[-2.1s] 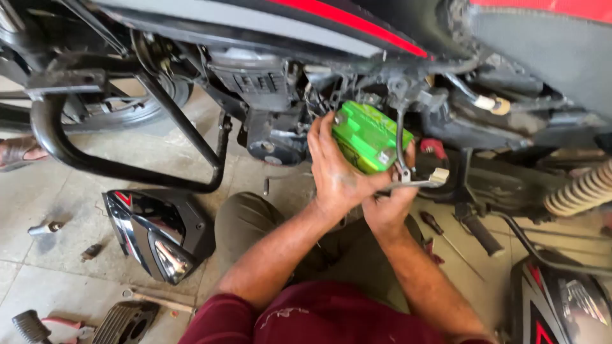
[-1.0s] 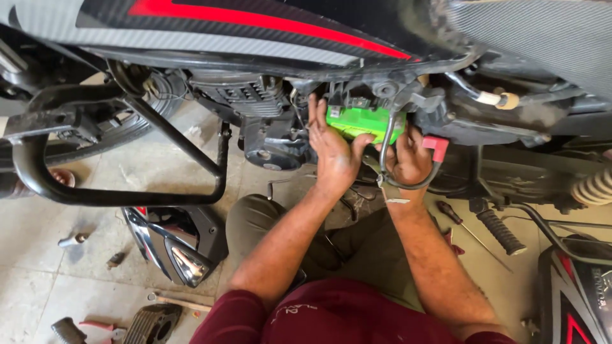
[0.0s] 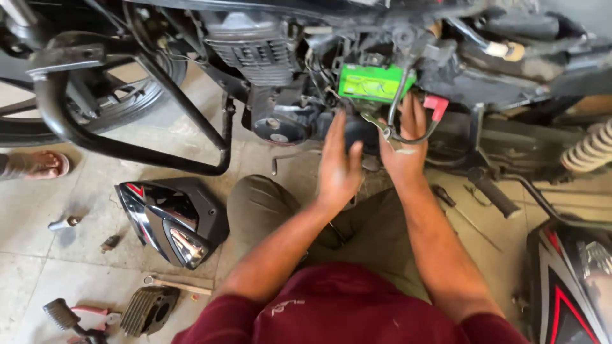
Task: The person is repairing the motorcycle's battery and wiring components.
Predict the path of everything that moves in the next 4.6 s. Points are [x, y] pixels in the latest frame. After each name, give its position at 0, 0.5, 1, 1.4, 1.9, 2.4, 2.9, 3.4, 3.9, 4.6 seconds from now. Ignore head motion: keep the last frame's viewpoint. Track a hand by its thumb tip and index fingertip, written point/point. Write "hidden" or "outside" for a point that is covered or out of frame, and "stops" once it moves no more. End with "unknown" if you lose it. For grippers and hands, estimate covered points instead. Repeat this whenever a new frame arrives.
thin black battery cable: [323, 81] [324, 82] [325, 83] [326, 84] [323, 74] [324, 73] [333, 73] [335, 74] [336, 72] hidden
left hand: [356, 142]/[341, 114] [325, 105]/[315, 84] unknown
right hand: [383, 122]/[407, 99] [365, 230]/[368, 220] [337, 202]/[337, 201] [304, 163]/[306, 162] [304, 174]/[305, 174] [307, 199]/[309, 200] [336, 237]/[335, 232] [334, 107]/[339, 99] [346, 82]/[348, 76] [334, 108]/[342, 100]

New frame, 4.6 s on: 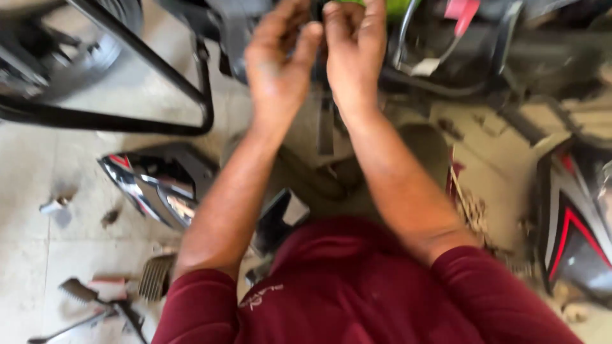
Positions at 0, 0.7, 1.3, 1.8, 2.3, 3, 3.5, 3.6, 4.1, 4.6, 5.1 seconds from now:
green-handled screwdriver: hidden [330, 168] [345, 126] [326, 52] [329, 51] [336, 43] [337, 48] [339, 42] [339, 41] [339, 47] [345, 42]
left hand: [314, 31]/outside [267, 176]/[255, 160] [338, 168]/[325, 138] [327, 93]/[310, 61] [330, 90]/[319, 64] [336, 77]/[328, 55] [326, 85]/[328, 48] [328, 90]/[319, 55] [275, 97]/[259, 77] [253, 123]/[240, 109] [257, 128]/[245, 113]
right hand: [336, 11]/outside [334, 171]/[337, 171] [350, 123]/[336, 113] [339, 30]/[321, 17] [340, 31]/[325, 18] [348, 27]/[325, 24] [348, 22]/[322, 26] [353, 20]/[323, 23] [351, 17]/[326, 23] [355, 23]/[329, 31] [355, 23]/[336, 30]

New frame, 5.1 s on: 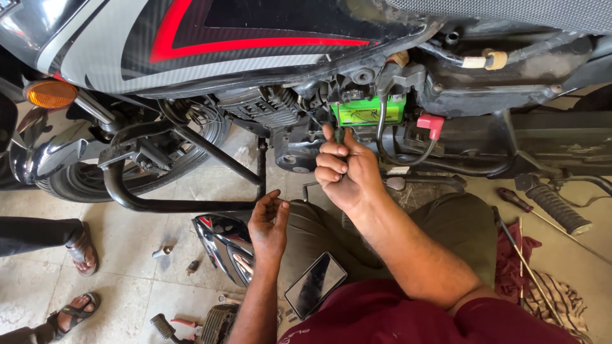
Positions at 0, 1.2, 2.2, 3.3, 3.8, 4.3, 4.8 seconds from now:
left hand: [285, 203]/[278, 191] [289, 211]/[281, 198] [297, 213]/[288, 197] [293, 218]/[284, 204] [290, 219]/[282, 204] [288, 221]/[280, 206] [285, 225]/[277, 211]
right hand: [347, 127]/[331, 134] [349, 117]/[332, 120] [338, 120]/[331, 129] [344, 123]/[326, 130] [343, 121]/[322, 126] [350, 117]/[332, 123] [345, 119]/[329, 113]

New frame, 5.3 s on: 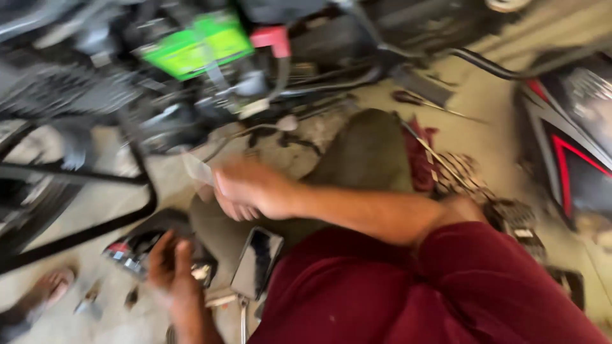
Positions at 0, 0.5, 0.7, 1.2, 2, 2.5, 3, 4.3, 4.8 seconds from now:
green-handled screwdriver: [218, 182] [435, 181] hidden hidden hidden hidden [224, 199] [221, 246] [237, 230]
T-handle socket wrench: [440, 161] [440, 161] [434, 157] [430, 152] [465, 170] [190, 232] [178, 237] [150, 239] [164, 227]
left hand: [185, 242]/[171, 232] [181, 241]/[175, 236] [186, 242]/[180, 236] [184, 264]/[175, 258] [291, 247]/[277, 224] [280, 316]/[208, 258] [206, 332]/[208, 298] [200, 313]/[150, 313] [230, 291]/[185, 253]
right hand: [224, 175]/[230, 194] [431, 188]/[432, 185] [434, 182]/[436, 182] [438, 167]/[442, 165] [496, 181]/[501, 181] [225, 244]/[220, 244] [168, 174]/[157, 147] [184, 254]/[171, 245] [193, 225]/[186, 221]

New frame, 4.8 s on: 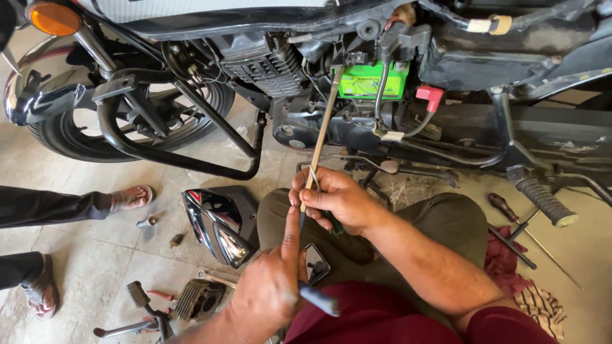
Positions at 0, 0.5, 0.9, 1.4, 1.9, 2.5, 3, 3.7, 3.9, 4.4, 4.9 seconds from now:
green-handled screwdriver: [330, 215] [355, 222] [377, 218] [397, 214] [412, 210] [440, 134] [437, 145] [428, 114] [425, 121] [415, 130] [426, 122]
T-handle socket wrench: [312, 174] [332, 181] [440, 287] [419, 293] [419, 285] stops
battery cable with red terminal cap: [429, 96] [429, 96] [429, 96] [429, 96] [429, 96] [424, 91] [427, 109] [406, 94] [401, 99] [392, 112] [408, 106]
metal battery holder bracket: [364, 121] [364, 121] [364, 121] [364, 121] [364, 121] [370, 124] [375, 109] [367, 82] [363, 85] [355, 79] hidden
left hand: [300, 259]/[286, 211] [351, 314]/[322, 223] [318, 233]/[303, 194] [322, 203]/[315, 180] [331, 173]/[326, 151] [387, 137]/[383, 119] [375, 139]/[366, 93] [353, 108]/[359, 92] [352, 107]/[357, 92] [339, 94]/[340, 67] [349, 97]/[357, 76]
right hand: [302, 193]/[297, 188] [331, 197]/[314, 185] [448, 300]/[452, 298] [424, 291]/[429, 285] [401, 213]/[398, 207] [439, 110]/[435, 99] [427, 124]/[427, 111] [408, 103]/[416, 87] [408, 105]/[417, 91] [393, 115]/[400, 105] [409, 107]/[418, 99]

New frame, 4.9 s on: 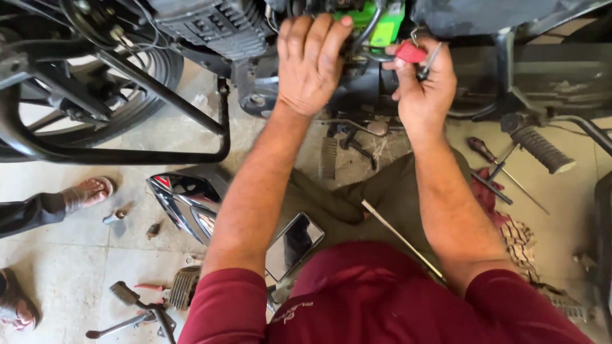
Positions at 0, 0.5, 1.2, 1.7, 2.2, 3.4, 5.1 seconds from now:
battery cable with red terminal cap: [410, 53] [405, 67] [397, 62] [388, 65] [367, 49] [294, 60] [270, 35]
left hand: [332, 45]/[344, 14] [330, 50]/outside [328, 42]/[344, 25] [321, 39]/[344, 24] unknown
right hand: [405, 53]/[416, 42] [361, 68]/[372, 48] [372, 54]/[375, 39] [361, 68]/[366, 47] [369, 61]/[393, 37] [333, 47]/[345, 37] [314, 15]/outside

